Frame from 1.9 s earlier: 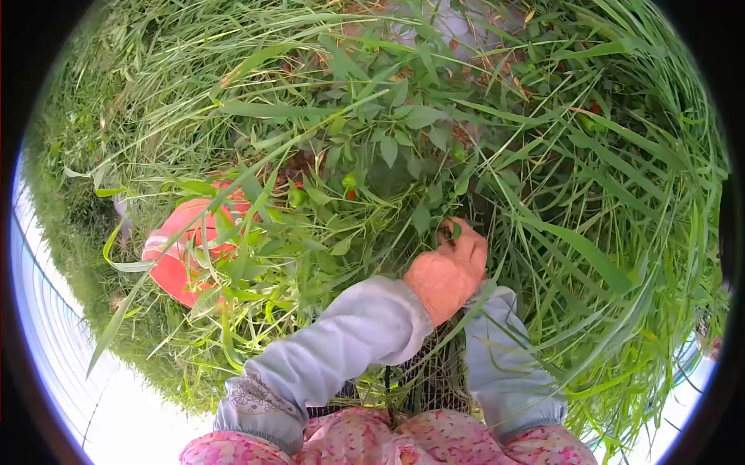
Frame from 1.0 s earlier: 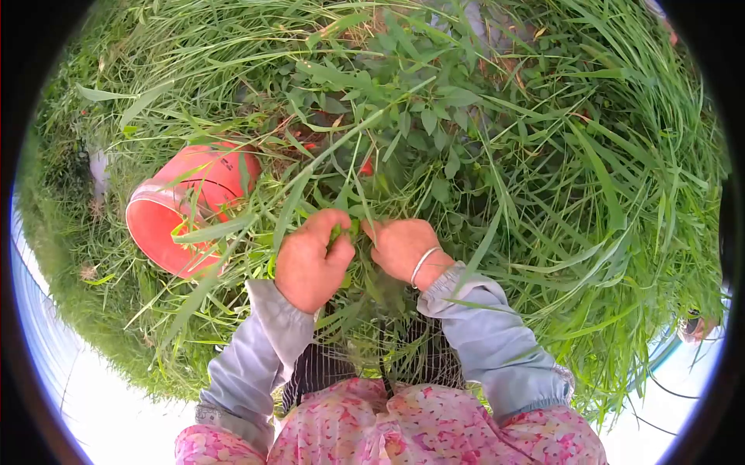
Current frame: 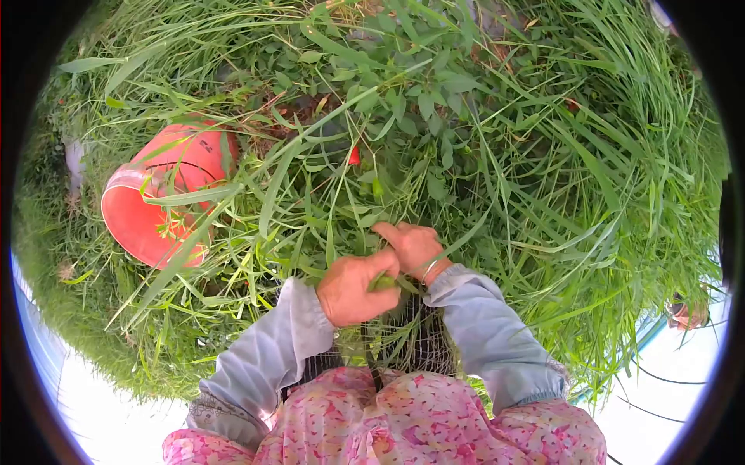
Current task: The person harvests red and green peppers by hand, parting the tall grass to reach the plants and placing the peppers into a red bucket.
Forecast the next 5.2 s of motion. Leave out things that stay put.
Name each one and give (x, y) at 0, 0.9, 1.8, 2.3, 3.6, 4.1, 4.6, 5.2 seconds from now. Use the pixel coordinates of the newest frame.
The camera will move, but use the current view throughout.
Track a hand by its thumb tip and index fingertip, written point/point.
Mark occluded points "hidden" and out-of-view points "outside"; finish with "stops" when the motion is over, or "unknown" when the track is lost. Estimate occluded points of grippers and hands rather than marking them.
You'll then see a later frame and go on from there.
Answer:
small green pepper: (378, 188) (378, 188) (380, 229) (381, 255) hidden hidden (378, 214) hidden
leafy pepper plant: (378, 238) (384, 246) (386, 255) (382, 227) (388, 238) (398, 234) (394, 241) (391, 232)
left hand: (391, 291)/(388, 278) (384, 206)/(378, 201) (386, 219)/(388, 203) (380, 267)/(378, 253) (358, 201)/(357, 198) (398, 192)/(401, 171) (388, 217)/(378, 208) (376, 168)/(366, 170)
right hand: (390, 248)/(378, 227) (409, 255)/(400, 239) (400, 254)/(390, 238) (392, 254)/(385, 237) (410, 252)/(402, 243) (415, 253)/(407, 243) (414, 253)/(407, 243) (417, 253)/(403, 238)

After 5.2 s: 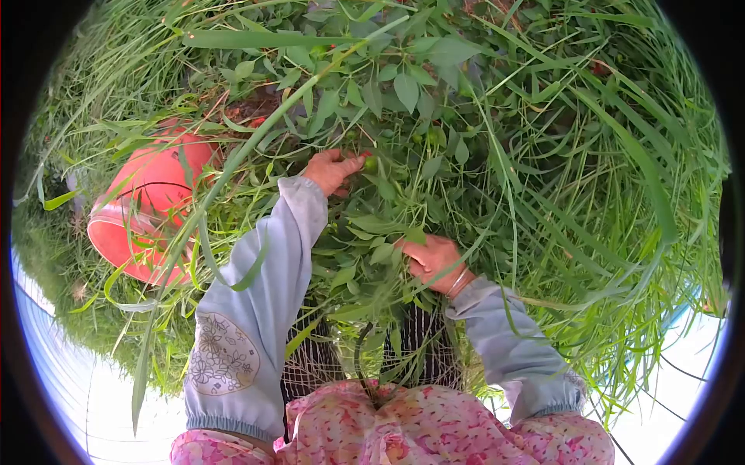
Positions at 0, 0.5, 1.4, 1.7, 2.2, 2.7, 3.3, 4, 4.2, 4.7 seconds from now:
small red pepper: hidden hidden hidden (332, 163) (317, 187) (348, 189) (365, 142) (349, 150) (344, 153) (331, 160)
leafy pepper plant: (382, 238) (377, 237) (380, 233) (379, 232) (377, 232) (381, 229) (383, 231) (377, 226) (369, 231) (344, 231)
left hand: (361, 160)/(353, 162) (347, 186)/(347, 176) (346, 179)/(336, 172) (327, 136)/(313, 133) (326, 163)/(324, 152) (352, 169)/(354, 148) (363, 127)/(363, 115) (376, 126)/(362, 122) (360, 125)/(355, 119) (335, 149)/(329, 136)
right hand: (415, 260)/(397, 244) (408, 259)/(393, 245) (402, 257)/(391, 245) (401, 259)/(392, 247) (404, 256)/(388, 240) (398, 255)/(385, 238) (402, 254)/(387, 239) (399, 255)/(383, 242) (400, 256)/(383, 241) (376, 258)/(359, 240)

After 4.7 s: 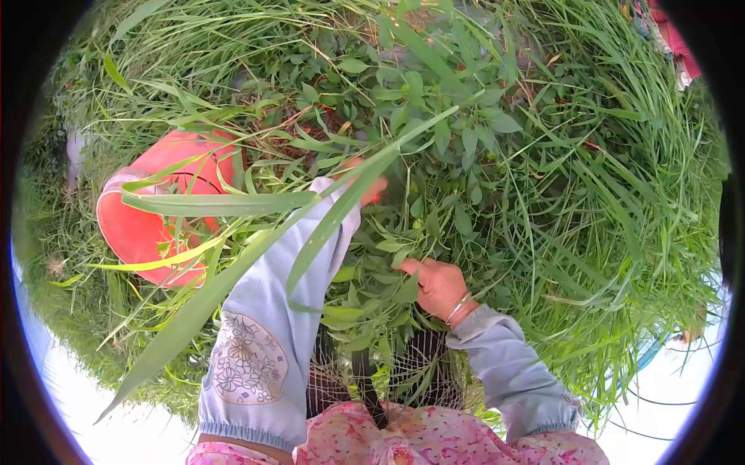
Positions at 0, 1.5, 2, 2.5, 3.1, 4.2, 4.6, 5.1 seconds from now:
small red pepper: (377, 195) (393, 201) (334, 236) hidden hidden hidden hidden hidden
leafy pepper plant: (390, 256) (415, 263) (373, 272) (411, 219) (472, 125) (438, 190) (411, 214) (431, 223)
left hand: (385, 186)/(377, 174) (408, 189)/(396, 192) (333, 210)/(339, 199) (114, 250)/(117, 232) (180, 188)/(180, 169) (455, 237)/(448, 219) (423, 61)/(420, 50) (445, 168)/(456, 147)
right hand: (412, 282)/(402, 265) (428, 288)/(419, 270) (419, 288)/(412, 249) (108, 289)/(121, 238) (434, 109)/(469, 60) (448, 205)/(457, 185) (440, 208)/(442, 196) (456, 222)/(455, 200)

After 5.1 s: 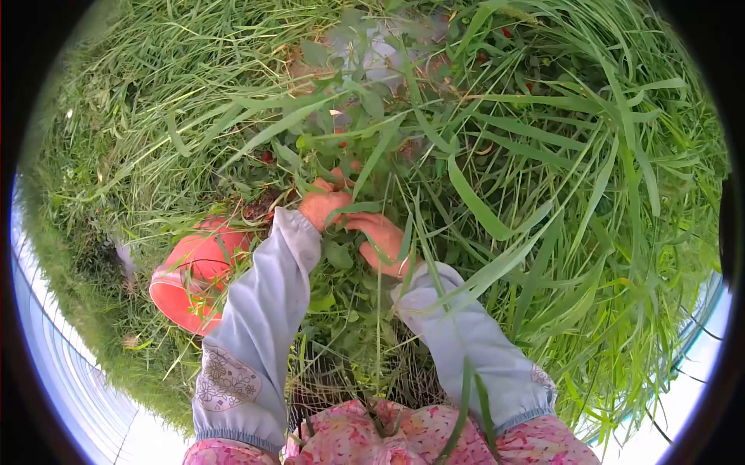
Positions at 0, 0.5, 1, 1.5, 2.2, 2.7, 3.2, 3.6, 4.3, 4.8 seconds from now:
red pepper: hidden (348, 185) (333, 230) (335, 250) (299, 133) (305, 140) (313, 149) (322, 159) hidden hidden
pointed red pepper: hidden (319, 145) (319, 145) (319, 145) (297, 112) (314, 153) (337, 236) (338, 126) (418, 133) (450, 137)
leafy pepper plant: (355, 250) (362, 233) (347, 284) (359, 289) (339, 273) (340, 272) (346, 302) (344, 286) hidden hidden
left hand: (348, 200)/(354, 177) (332, 197)/(344, 187) (328, 239)/(329, 219) (344, 261)/(337, 243) (305, 121)/(308, 113) (316, 163)/(302, 156) (344, 252)/(338, 241) (346, 135)/(347, 129) (439, 133)/(432, 127) (453, 133)/(450, 130)
right hand: (364, 245)/(351, 227) (384, 186)/(370, 179) (364, 216)/(350, 203) (366, 228)/(357, 208) (376, 232)/(361, 220) (380, 231)/(361, 221) (370, 239)/(360, 226) (370, 241)/(356, 232) (396, 239)/(373, 234) (394, 241)/(375, 238)

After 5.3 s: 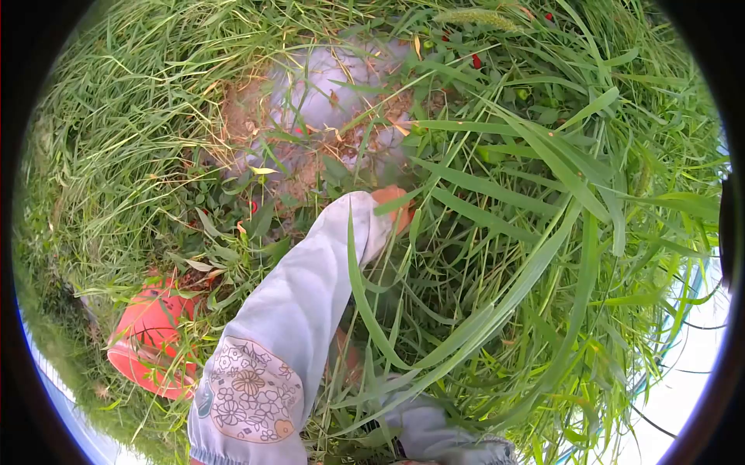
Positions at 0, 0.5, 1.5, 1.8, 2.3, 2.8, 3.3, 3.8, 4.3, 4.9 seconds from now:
pointed red pepper: (397, 194) (386, 195) (394, 267) stops
left hand: (411, 217)/(401, 213) (384, 203)/(378, 191) (382, 282)/(391, 260) (384, 280)/(387, 263) (378, 283)/(384, 264) (376, 285)/(383, 259) (374, 279)/(380, 266) (374, 290)/(377, 269) (369, 284)/(374, 270) (376, 279)/(379, 267)
right hand: (341, 329)/(324, 324) (334, 329)/(319, 324) (480, 147)/(480, 129) (489, 160)/(494, 145) (489, 193)/(496, 175) (473, 211)/(478, 201) (405, 99)/(404, 89) (459, 160)/(453, 138) (455, 165)/(447, 155) (433, 124)/(437, 117)

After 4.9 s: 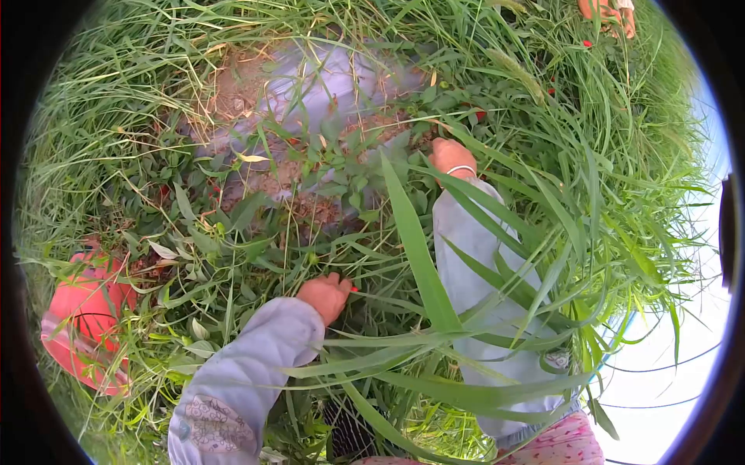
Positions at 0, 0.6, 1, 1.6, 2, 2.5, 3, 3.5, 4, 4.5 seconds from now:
pointed red pepper: (354, 289) (355, 286) (355, 271) (350, 261) (188, 291) hidden hidden hidden hidden hidden
handful of green peppers: hidden (420, 173) (423, 188) (412, 200) (280, 277) hidden hidden hidden hidden hidden
leafy pepper plant: hidden hidden hidden hidden (226, 437) (226, 437) (227, 265) (287, 286) (287, 286) (283, 245)
left hand: (340, 296)/(344, 285) (342, 297)/(347, 282) (349, 281)/(349, 265) (361, 277)/(358, 261) (203, 304)/(209, 299) unknown
right hand: (428, 161)/(432, 154) (434, 176)/(438, 175) (429, 194)/(429, 180) (412, 208)/(414, 195) (278, 251)/(261, 247) unknown

